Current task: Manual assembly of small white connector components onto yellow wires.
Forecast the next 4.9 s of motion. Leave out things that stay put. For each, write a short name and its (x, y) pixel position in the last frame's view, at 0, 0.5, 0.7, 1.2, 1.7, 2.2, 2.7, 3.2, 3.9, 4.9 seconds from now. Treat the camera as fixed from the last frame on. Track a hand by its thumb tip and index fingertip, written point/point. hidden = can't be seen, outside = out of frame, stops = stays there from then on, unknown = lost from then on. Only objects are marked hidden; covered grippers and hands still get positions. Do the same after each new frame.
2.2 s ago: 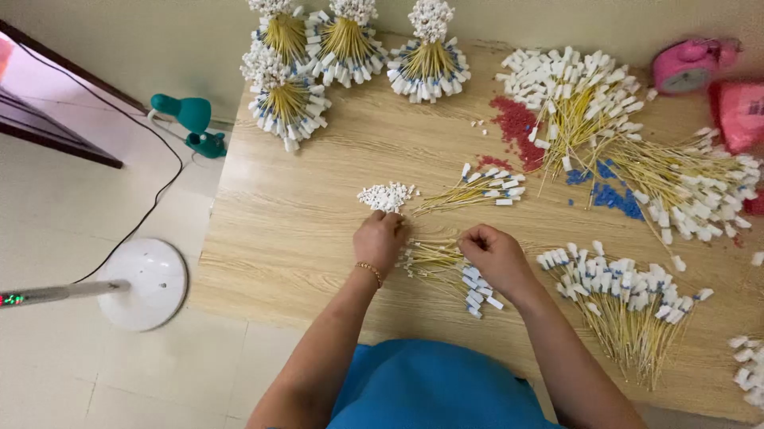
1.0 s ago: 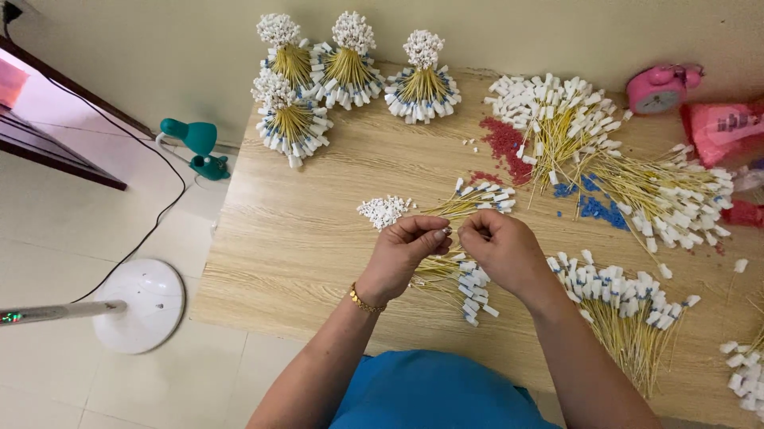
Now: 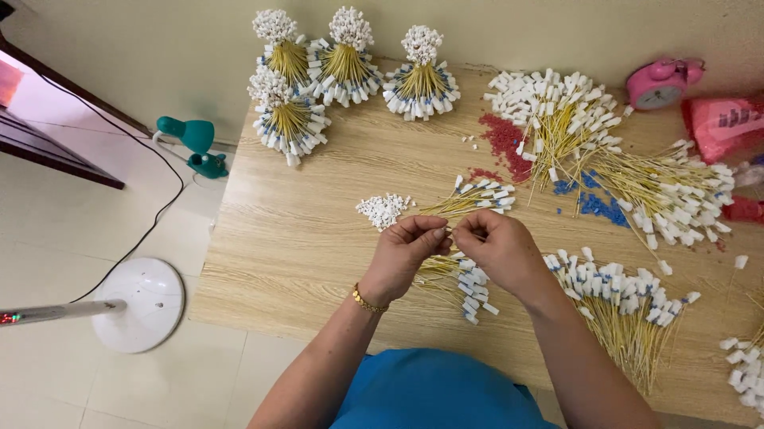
yellow wire with white end cap: (452, 231) (452, 231) (453, 228) (448, 225) (451, 224) (453, 227) (456, 225) (451, 250) (460, 252) hidden
yellow wire with white end cap: hidden hidden hidden hidden hidden hidden hidden hidden (467, 209) (458, 233)
left hand: (437, 232)/(443, 224) (436, 233)/(442, 227) (434, 228)/(439, 221) (429, 224)/(433, 216) (431, 227)/(437, 217) (435, 230)/(441, 221) (434, 230)/(440, 224) (430, 252)/(434, 250) (413, 253)/(414, 246) (446, 236)/(449, 238)
right hand: (458, 233)/(462, 239) (452, 235)/(453, 240) (455, 235)/(461, 224) (453, 234)/(459, 226) (456, 231)/(461, 225) (456, 232)/(465, 227) (451, 234)/(459, 218) (441, 255)/(450, 256) (502, 209)/(501, 198) (465, 232)/(467, 216)

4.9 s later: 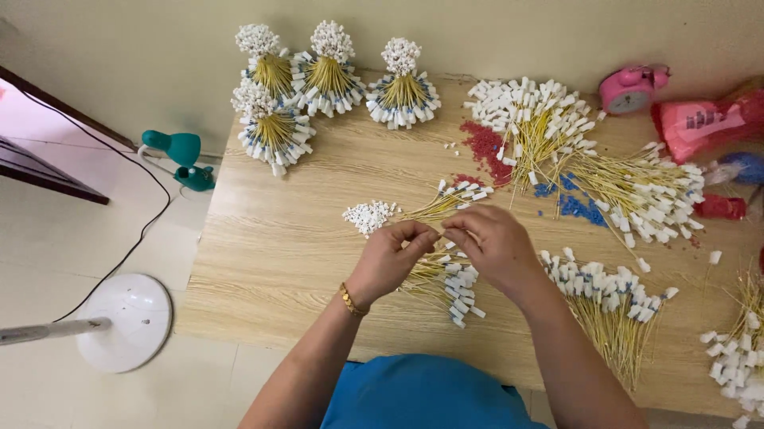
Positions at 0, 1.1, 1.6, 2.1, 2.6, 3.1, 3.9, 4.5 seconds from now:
yellow wire with white end cap: (443, 235) (434, 241) (438, 253) (436, 243) (441, 238) (441, 240) (437, 250) (446, 259)
left hand: (431, 239)/(434, 241) (420, 238)/(422, 240) (373, 237)/(368, 237) (405, 238)/(405, 234) (420, 240)/(424, 232) (420, 242)/(427, 233) (422, 250)/(427, 246) (401, 257)/(401, 250)
right hand: (449, 234)/(451, 218) (439, 243)/(442, 242) (441, 253)/(443, 255) (441, 244)/(440, 246) (447, 240)/(448, 246) (443, 242)/(449, 243) (434, 250)/(436, 252) (483, 220)/(489, 209)

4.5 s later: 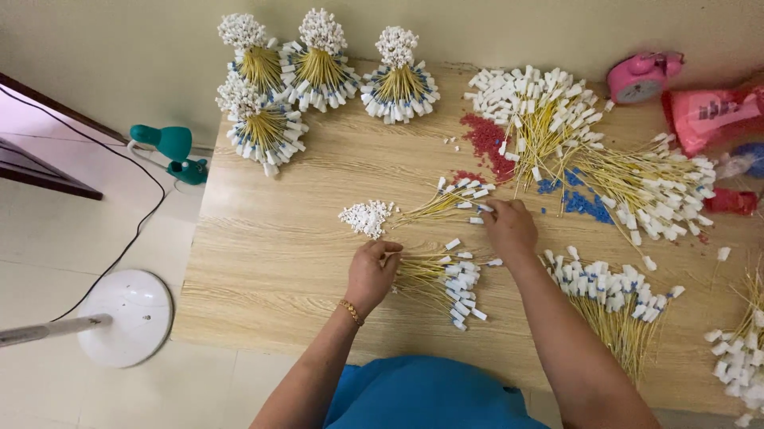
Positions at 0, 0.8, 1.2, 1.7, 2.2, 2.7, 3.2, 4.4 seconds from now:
yellow wire with white end cap: (449, 212) (458, 232) (438, 235) (428, 229) (427, 229) (428, 230) (428, 245) (434, 244)
left hand: (398, 257)/(398, 249) (450, 239)/(449, 236) (420, 241)/(424, 242) (408, 235)/(418, 231) (412, 232)/(415, 236) (414, 234)/(420, 231) (415, 246)/(420, 251) (404, 244)/(408, 238)
right hand: (482, 214)/(489, 202) (482, 234)/(481, 225) (453, 236)/(455, 223) (438, 239)/(440, 239) (437, 237)/(437, 233) (436, 234)/(435, 235) (432, 250)/(436, 250) (440, 245)/(440, 249)

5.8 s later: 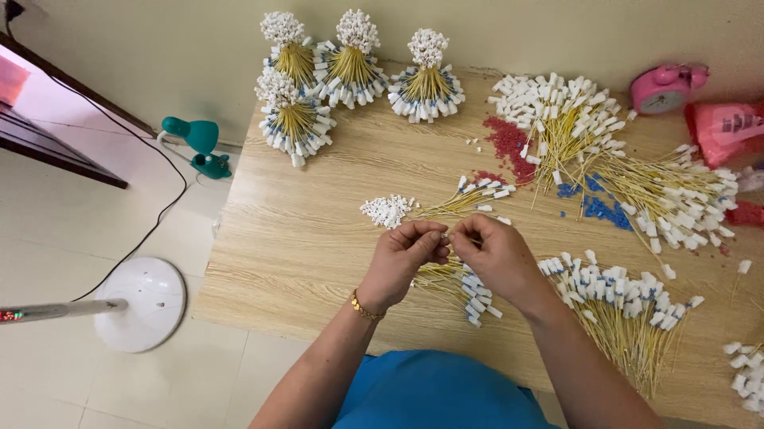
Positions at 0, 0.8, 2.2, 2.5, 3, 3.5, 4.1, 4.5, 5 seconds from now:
yellow wire with white end cap: hidden hidden (470, 232) (466, 234) (453, 233) (449, 228) (446, 231) (446, 232) (441, 251)
left hand: (434, 235)/(443, 230) (431, 234)/(438, 231) (462, 241)/(465, 218) (442, 239)/(443, 240) (445, 239)/(447, 238) (435, 229)/(440, 230) (432, 234)/(437, 235) (432, 235)/(436, 230) (420, 256)/(424, 259)
right hand: (454, 239)/(457, 242) (447, 239)/(447, 243) (480, 238)/(477, 231) (496, 230)/(490, 225) (457, 239)/(457, 232) (456, 232)/(455, 233) (451, 234)/(451, 235) (449, 236)/(452, 237) (444, 255)/(445, 256)

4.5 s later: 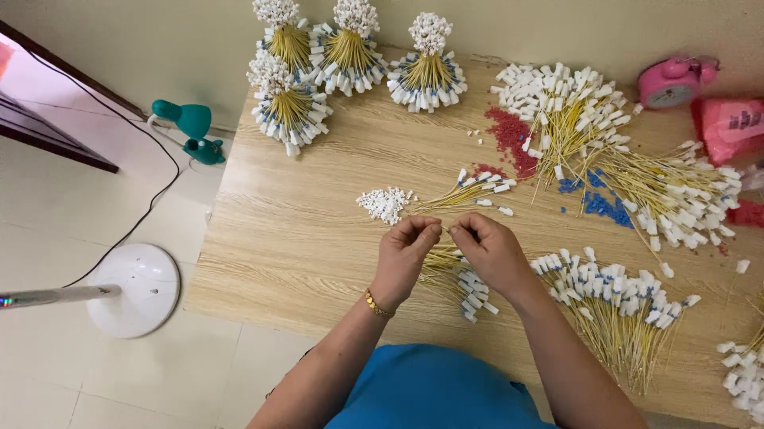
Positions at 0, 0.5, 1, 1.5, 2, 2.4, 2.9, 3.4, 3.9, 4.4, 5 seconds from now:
yellow wire with white end cap: (449, 228) (443, 246) (447, 248) (450, 228) (453, 229) (454, 230) (456, 226) (455, 227) stops
left hand: (435, 230)/(438, 225) (421, 251)/(425, 253) (377, 220)/(371, 217) (414, 225)/(410, 223) (436, 231)/(440, 227) (438, 231)/(443, 230) (432, 229)/(438, 218) (427, 228)/(433, 218) (436, 233)/(442, 224) (436, 229)/(444, 229) (437, 235)/(440, 226)
right hand: (452, 231)/(455, 232) (446, 250)/(447, 251) (443, 254)/(441, 251) (453, 235)/(450, 233) (455, 235)/(452, 233) (455, 234)/(453, 234) (461, 232)/(459, 232) (459, 232)/(456, 233) (461, 230)/(458, 234) (457, 235)/(457, 238) (461, 235)/(462, 239)

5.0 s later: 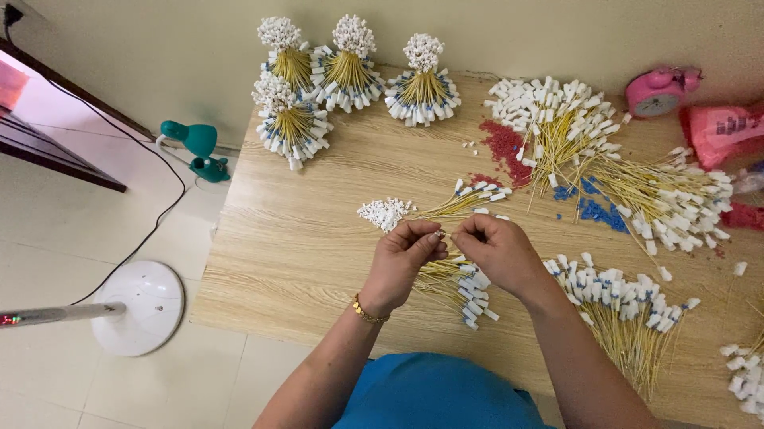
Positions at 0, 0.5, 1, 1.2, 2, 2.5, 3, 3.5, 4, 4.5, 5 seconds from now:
yellow wire with white end cap: hidden hidden hidden hidden hidden (467, 215) (463, 217) (479, 225) (453, 226) stops
left hand: (433, 238)/(436, 229) (430, 238)/(439, 229) (430, 238)/(437, 228) (430, 237)/(438, 228) (435, 238)/(442, 231) (428, 246)/(432, 242) (408, 250)/(410, 242) (469, 234)/(466, 231) (451, 235)/(454, 234) (437, 233)/(446, 225) (435, 231)/(438, 226)
right hand: (456, 237)/(457, 241) (456, 240)/(459, 243) (456, 239)/(460, 245) (455, 240)/(459, 245) (452, 240)/(458, 244) (448, 248)/(451, 247) (497, 225)/(502, 214) (491, 229)/(495, 221) (460, 232)/(464, 222) (466, 228)/(464, 230) (461, 233)/(460, 233)

